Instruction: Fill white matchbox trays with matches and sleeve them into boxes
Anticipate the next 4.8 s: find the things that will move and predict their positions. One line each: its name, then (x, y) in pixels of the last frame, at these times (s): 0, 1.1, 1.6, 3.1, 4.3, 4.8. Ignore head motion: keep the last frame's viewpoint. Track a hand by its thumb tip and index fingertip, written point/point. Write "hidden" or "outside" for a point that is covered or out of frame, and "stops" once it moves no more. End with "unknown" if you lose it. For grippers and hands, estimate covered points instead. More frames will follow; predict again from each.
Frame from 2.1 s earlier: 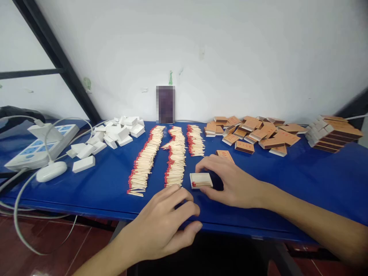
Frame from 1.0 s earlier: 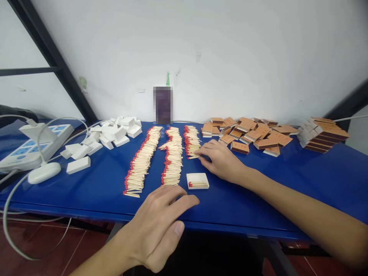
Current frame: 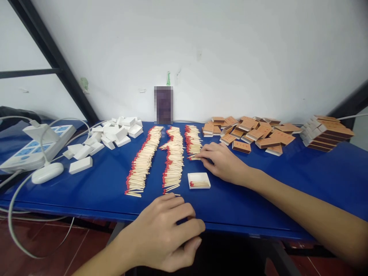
left hand: (192, 234)/(202, 233) (188, 230)/(198, 219) (189, 224)/(198, 213) (192, 237)/(200, 229) stops

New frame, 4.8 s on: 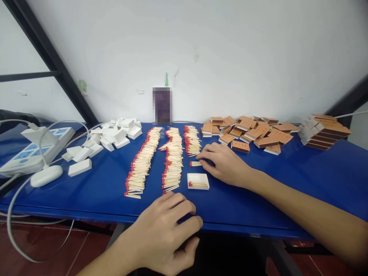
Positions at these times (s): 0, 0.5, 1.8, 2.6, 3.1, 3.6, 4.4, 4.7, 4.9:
right hand: (201, 160)/(197, 162) (200, 159)/(196, 159) (202, 157)/(196, 158) (197, 154)/(192, 155) (200, 142)/(195, 144) (195, 156)/(193, 159) (195, 157)/(195, 161) (197, 151)/(196, 155) (196, 153)/(196, 157)

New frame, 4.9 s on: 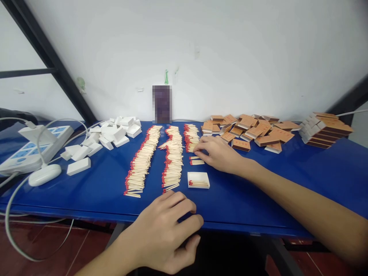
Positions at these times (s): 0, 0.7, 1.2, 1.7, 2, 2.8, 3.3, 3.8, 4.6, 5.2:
right hand: (196, 151)/(196, 156) (195, 151)/(192, 154) (197, 151)/(194, 155) (197, 152)/(195, 157) (197, 154)/(196, 159) (197, 161)/(195, 160) (196, 163)/(195, 161) (196, 163)/(195, 161) (195, 161)/(195, 163) (194, 160)/(193, 163)

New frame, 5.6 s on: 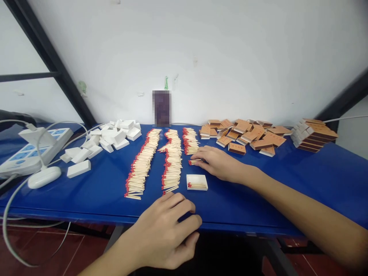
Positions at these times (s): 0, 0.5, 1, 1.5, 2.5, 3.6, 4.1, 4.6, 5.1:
small bunch of red-tipped matches: (195, 162) (195, 162) (195, 161) (195, 162) (195, 179) (195, 185) (196, 185) hidden hidden
left hand: (193, 231)/(198, 227) (193, 232)/(199, 227) (192, 230)/(199, 225) (193, 232)/(199, 225) (194, 231)/(199, 226) (195, 233)/(199, 226) (194, 228)/(199, 221) (194, 224)/(199, 215) (194, 225)/(201, 214)
right hand: (193, 162)/(191, 164) (193, 162)/(191, 166) (196, 162)/(191, 165) (198, 162)/(192, 164) (197, 179)/(194, 183) (201, 184)/(199, 190) (201, 182)/(196, 185) (199, 165)/(199, 165) (201, 166)/(201, 168)

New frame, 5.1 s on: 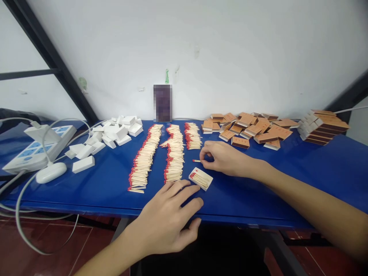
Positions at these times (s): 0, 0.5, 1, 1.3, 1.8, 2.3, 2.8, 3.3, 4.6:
single red-tipped match: (199, 161) (200, 163) (200, 165) (199, 173) hidden hidden hidden hidden hidden
right hand: (203, 161)/(203, 163) (203, 164)/(206, 166) (205, 166)/(208, 169) (203, 176)/(207, 177) (202, 150)/(200, 151) (197, 149)/(194, 148) (197, 151)/(196, 153) (198, 153)/(197, 155) (197, 154)/(197, 157)

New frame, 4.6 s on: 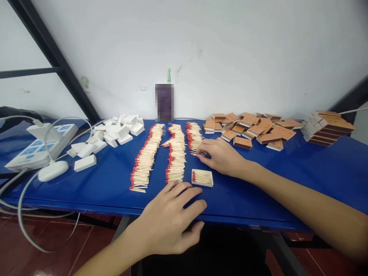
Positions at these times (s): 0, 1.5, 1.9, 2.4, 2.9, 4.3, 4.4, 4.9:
right hand: (199, 154)/(199, 157) (195, 153)/(191, 155) (198, 153)/(195, 154) (198, 151)/(194, 153) (198, 152)/(196, 154) (201, 152)/(199, 158) (200, 153)/(198, 159) (199, 154)/(194, 156)

